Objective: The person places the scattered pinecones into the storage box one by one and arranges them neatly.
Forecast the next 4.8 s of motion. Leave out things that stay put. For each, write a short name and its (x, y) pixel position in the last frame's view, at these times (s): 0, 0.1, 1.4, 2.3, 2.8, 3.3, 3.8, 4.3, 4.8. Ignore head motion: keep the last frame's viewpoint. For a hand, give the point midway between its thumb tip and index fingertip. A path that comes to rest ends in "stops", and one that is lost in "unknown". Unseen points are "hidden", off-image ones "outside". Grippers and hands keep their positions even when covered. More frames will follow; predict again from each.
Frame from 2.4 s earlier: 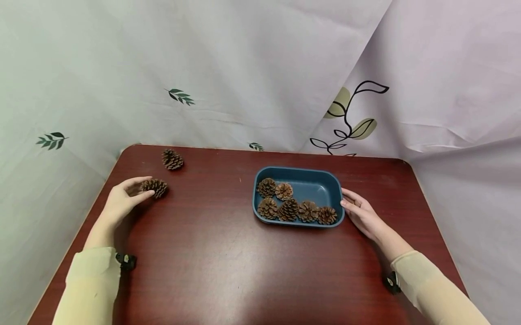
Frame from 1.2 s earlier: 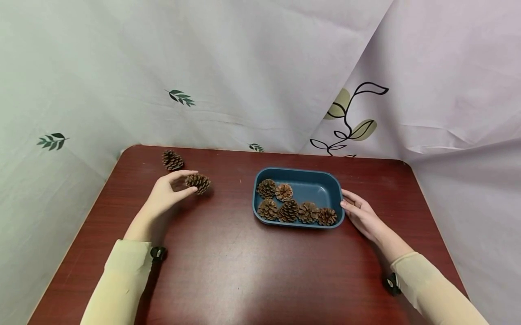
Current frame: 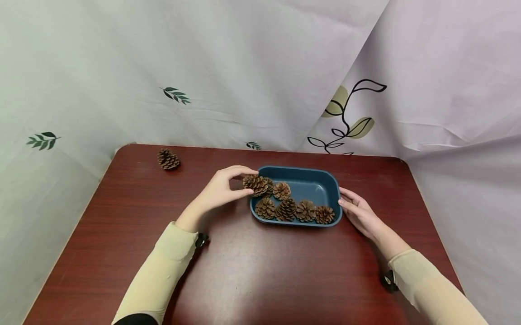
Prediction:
brown pinecone: (256, 184) (259, 184) (302, 187) stops
left hand: (251, 183) (255, 183) (304, 187) (302, 192) (301, 192) (301, 189) (298, 185) (285, 179) (263, 171)

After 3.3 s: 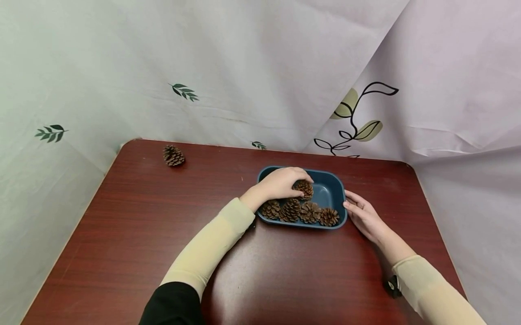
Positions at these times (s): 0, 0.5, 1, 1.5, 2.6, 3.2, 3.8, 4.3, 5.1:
left hand: (307, 191) (303, 187) (291, 180) (269, 171) (221, 167) (194, 166) (168, 162) (154, 155) (161, 149)

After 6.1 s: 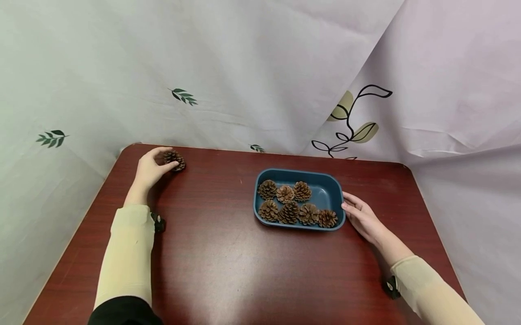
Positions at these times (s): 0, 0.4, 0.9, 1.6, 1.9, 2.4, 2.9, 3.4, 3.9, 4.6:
brown pinecone: (174, 162) (177, 163) (187, 162) (211, 161) (223, 161) (247, 164) (271, 167) (292, 173) (305, 179) (318, 187)
left hand: (168, 155) (169, 156) (180, 156) (205, 156) (217, 155) (241, 157) (269, 161) (293, 168) (308, 177) (323, 187)

